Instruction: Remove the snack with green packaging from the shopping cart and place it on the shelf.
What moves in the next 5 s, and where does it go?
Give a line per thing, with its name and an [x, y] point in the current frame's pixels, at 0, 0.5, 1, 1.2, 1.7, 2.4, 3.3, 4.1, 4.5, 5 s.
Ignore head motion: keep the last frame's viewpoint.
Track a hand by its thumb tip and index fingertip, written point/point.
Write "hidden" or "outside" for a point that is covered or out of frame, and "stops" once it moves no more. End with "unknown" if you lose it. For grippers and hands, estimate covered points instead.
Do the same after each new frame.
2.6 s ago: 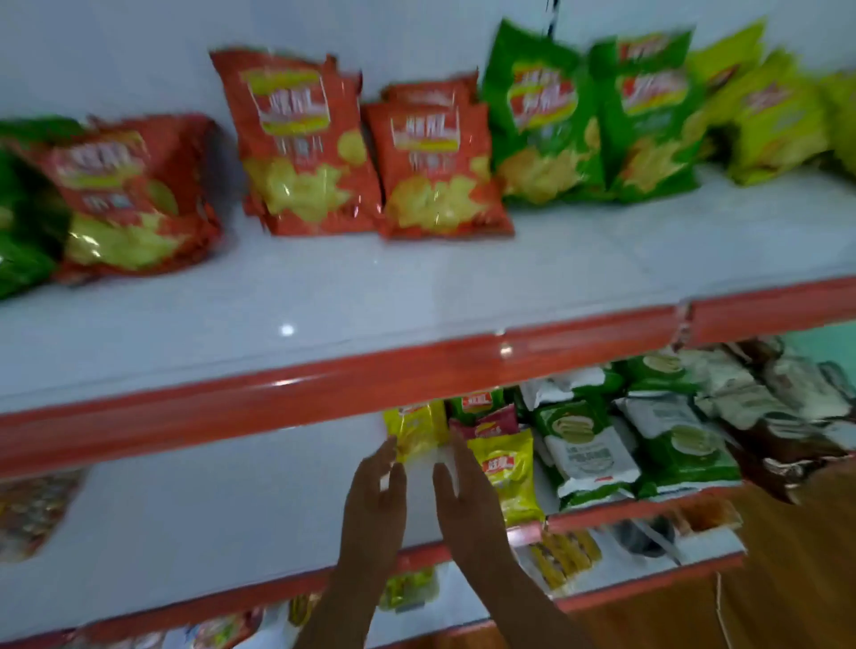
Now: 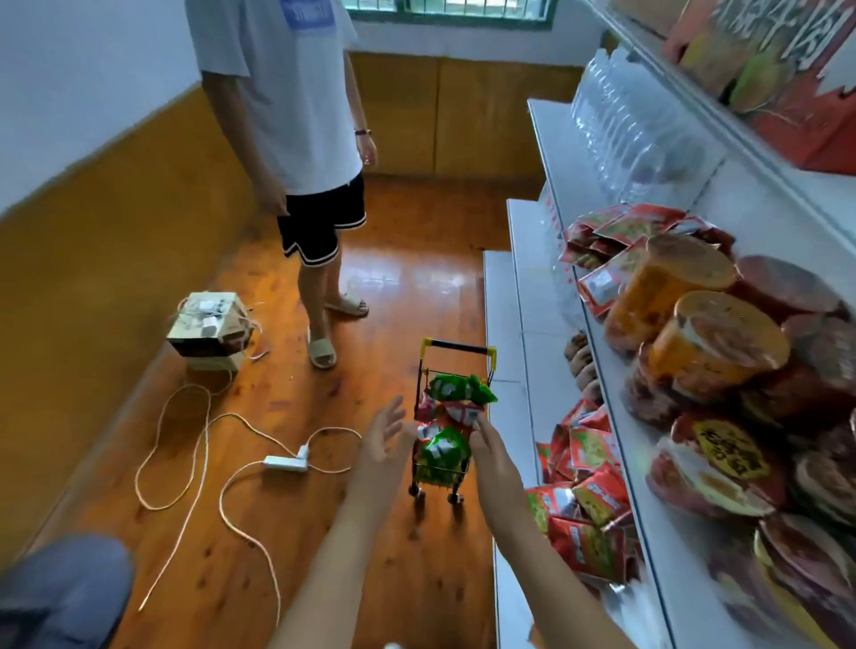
pair of green chip bags: [460, 389] [460, 389] [460, 389] [466, 387] [463, 398] [460, 388] [456, 397] [445, 390] [442, 390] [448, 393]
left hand: [411, 415]/[401, 390] [426, 360]/[414, 342] [443, 384]/[445, 355] [442, 393]/[453, 369] [437, 392]/[445, 380] [449, 392]/[442, 384] [459, 372]/[445, 374] [445, 378]/[446, 381] [452, 367]/[445, 379] [450, 378]/[449, 378]
right hand: [472, 423]/[474, 406] [463, 374]/[480, 364] [464, 380]/[478, 369] [467, 389]/[482, 377] [465, 391]/[476, 385] [462, 378]/[466, 380] [464, 375]/[463, 377] [454, 393]/[455, 360] [429, 389]/[444, 372] [443, 383]/[449, 388]

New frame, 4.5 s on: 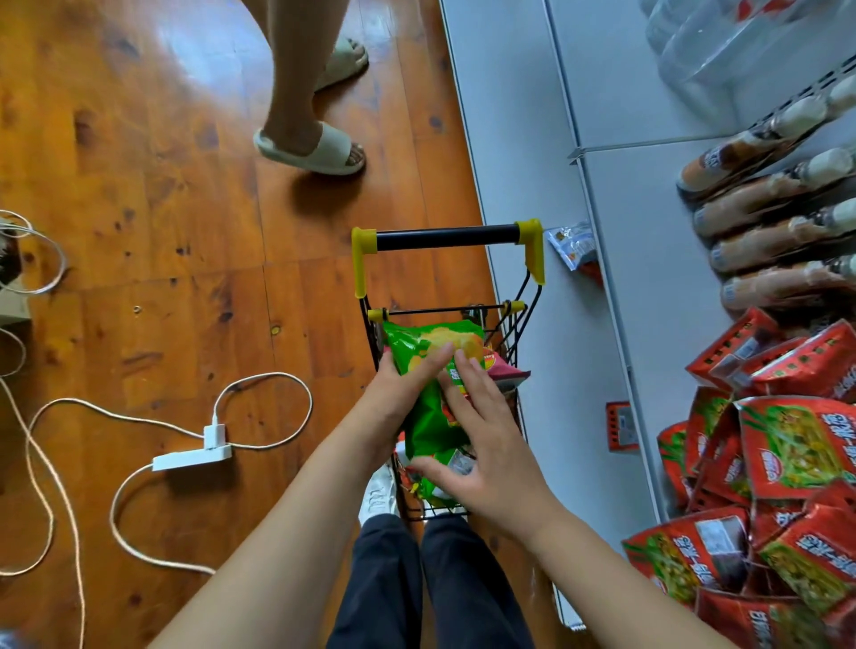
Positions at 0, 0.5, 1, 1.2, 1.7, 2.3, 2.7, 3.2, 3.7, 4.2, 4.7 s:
pair of green chip bags: [433, 381] [448, 375] [465, 379] [489, 395] hidden hidden hidden hidden hidden hidden outside
left hand: [457, 348]/[434, 346] [454, 370]/[445, 351] [491, 383]/[480, 359] [560, 421]/[524, 357] unknown
right hand: [410, 453]/[437, 365] [441, 398]/[453, 380] [494, 384]/[497, 362] [558, 426]/[546, 382] unknown

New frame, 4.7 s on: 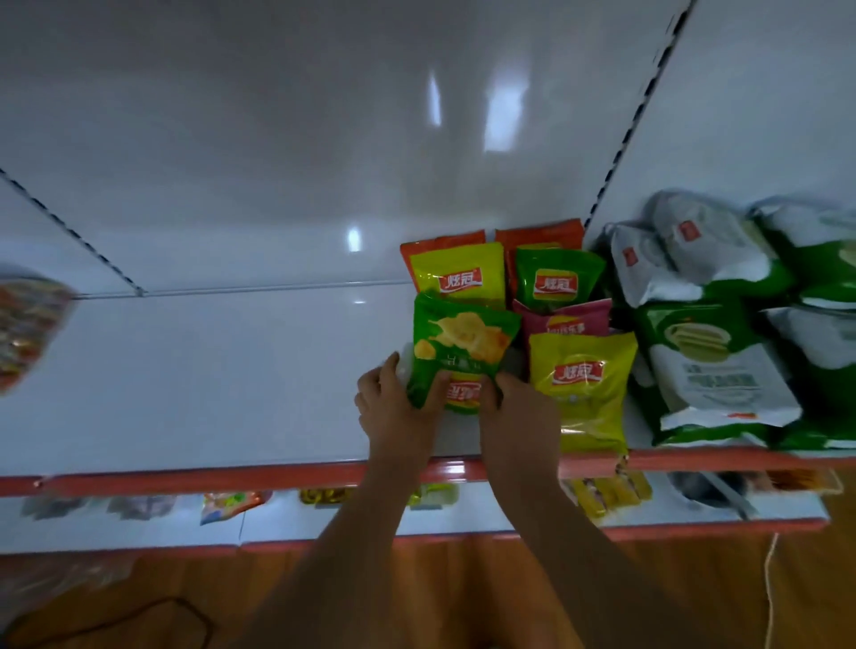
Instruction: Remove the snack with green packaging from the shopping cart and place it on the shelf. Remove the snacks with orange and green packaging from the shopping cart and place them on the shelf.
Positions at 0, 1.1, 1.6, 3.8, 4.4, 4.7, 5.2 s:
left hand: [447, 372]/[397, 352] [451, 368]/[450, 356] [475, 356]/[445, 342] unknown
right hand: [486, 374]/[490, 401] [484, 375]/[506, 351] [490, 391]/[497, 387] unknown

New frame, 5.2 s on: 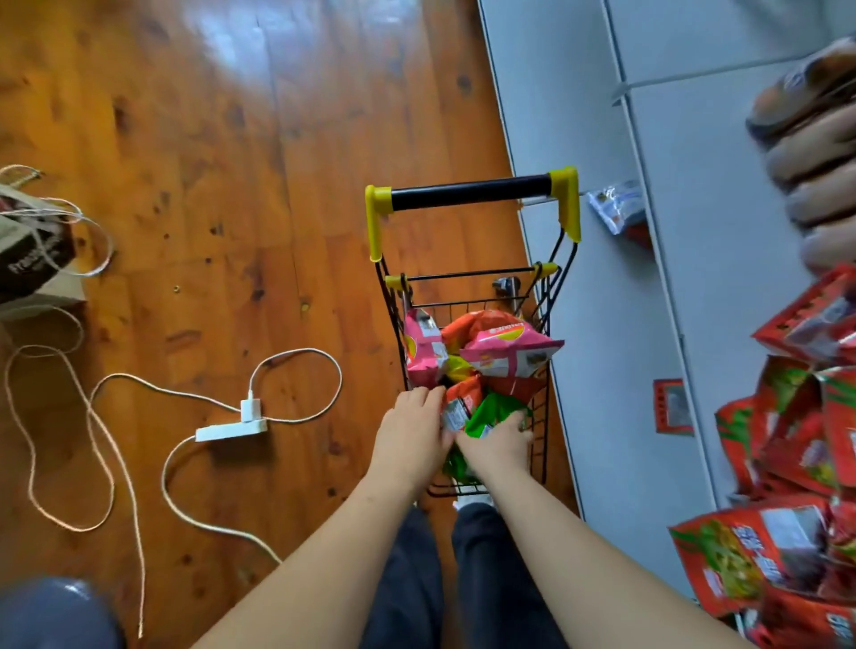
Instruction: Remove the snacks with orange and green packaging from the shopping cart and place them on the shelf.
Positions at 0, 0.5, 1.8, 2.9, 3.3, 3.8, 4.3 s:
green chip bag: [490, 423] [492, 440] hidden hidden hidden hidden hidden
orange chip bag: [460, 403] [460, 413] [492, 453] hidden hidden hidden hidden
left hand: [454, 418]/[447, 382] [462, 429]/[449, 427] [498, 448]/[478, 429] unknown
right hand: [452, 426]/[521, 406] [483, 439]/[517, 420] [495, 456]/[495, 433] unknown

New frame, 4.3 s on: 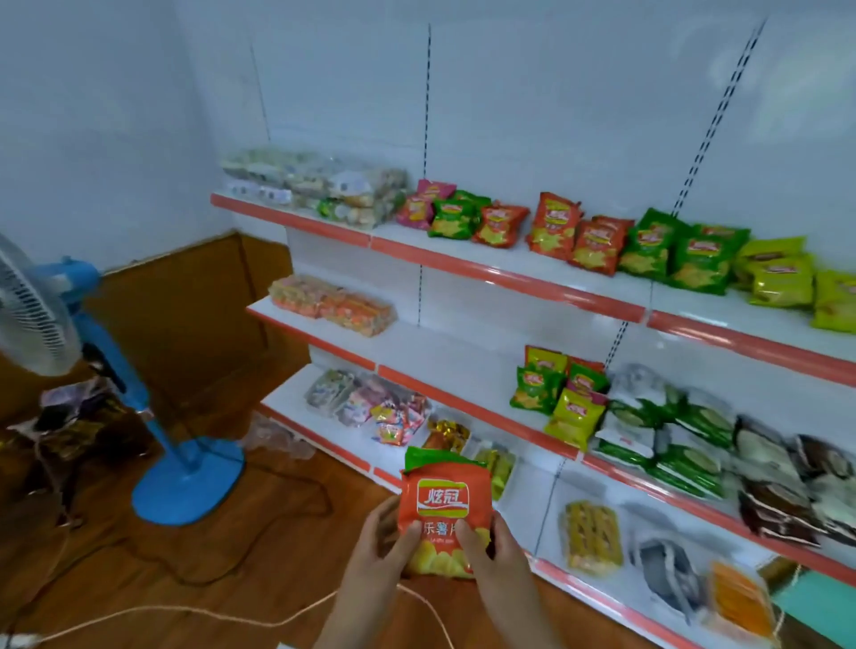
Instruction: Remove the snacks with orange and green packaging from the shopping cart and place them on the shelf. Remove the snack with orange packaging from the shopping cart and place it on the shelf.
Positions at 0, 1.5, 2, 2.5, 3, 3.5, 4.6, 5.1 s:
green chip bag: [435, 459] [502, 336] [500, 337] [499, 333] [506, 334] [506, 334] hidden hidden
orange chip bag: [444, 519] [500, 359] [500, 361] [501, 352] [500, 353] [493, 333] hidden hidden
left hand: [425, 517]/[406, 496] [498, 353]/[498, 352] [499, 357]/[501, 355] [500, 353]/[500, 349] [502, 357]/[497, 356] [491, 341]/[488, 335] unknown
right hand: [451, 516]/[460, 504] [507, 361]/[516, 360] [504, 367]/[522, 363] [503, 358]/[517, 350] [497, 362]/[519, 359] [507, 357]/[530, 355] unknown

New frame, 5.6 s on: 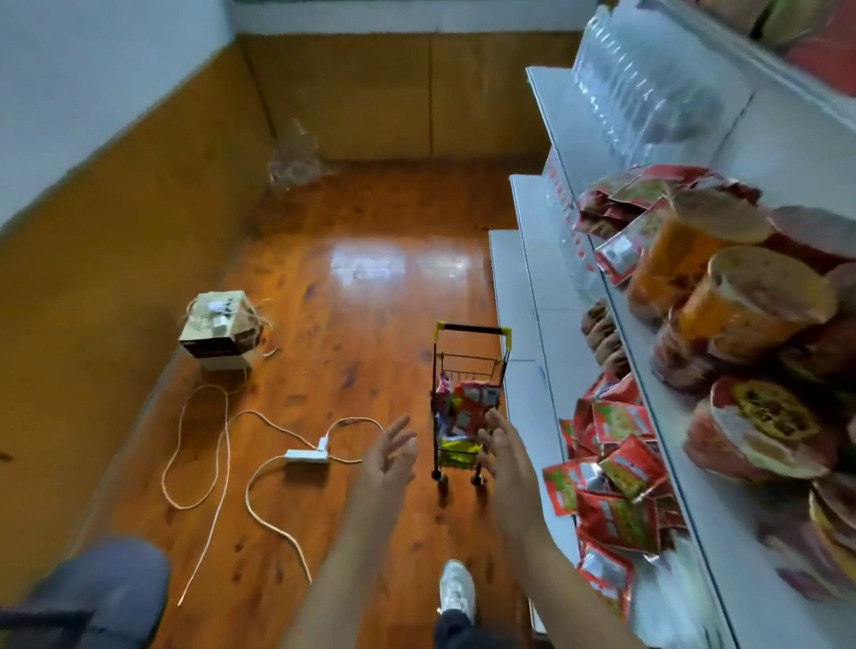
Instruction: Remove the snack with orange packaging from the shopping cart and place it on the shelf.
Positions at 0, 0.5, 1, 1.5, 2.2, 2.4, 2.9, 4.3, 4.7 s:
orange chip bag: hidden [473, 420] [473, 420] [475, 415] [480, 417] [470, 394] [447, 396] [470, 358] [502, 328]
left hand: [413, 439]/[413, 416] [447, 332]/[444, 325] [458, 373]/[453, 372] [456, 423]/[463, 414] [477, 400]/[474, 411] [467, 388]/[465, 392] [447, 392]/[446, 394] [473, 351]/[469, 358] [503, 314]/[509, 317]
right hand: [498, 424]/[488, 405] [496, 354]/[494, 357] [471, 384]/[478, 389] [459, 406]/[482, 422] [484, 418]/[483, 418] [500, 383]/[494, 386] [477, 392]/[479, 376] [476, 344]/[477, 357] [519, 321]/[515, 331]

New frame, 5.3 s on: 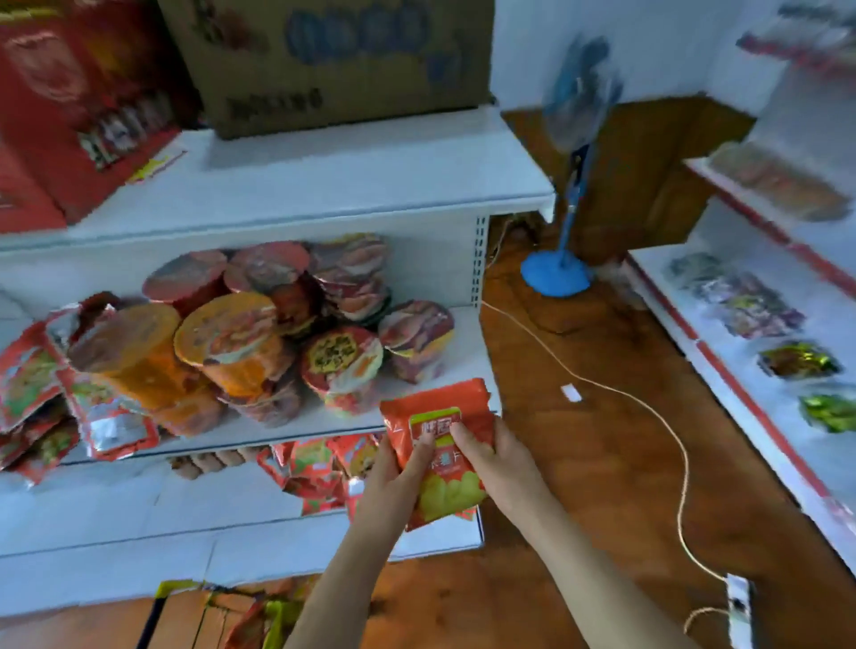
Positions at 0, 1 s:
orange chip bag: [440, 450] outside
left hand: [436, 432]/[429, 423] outside
right hand: [452, 424]/[459, 421] outside

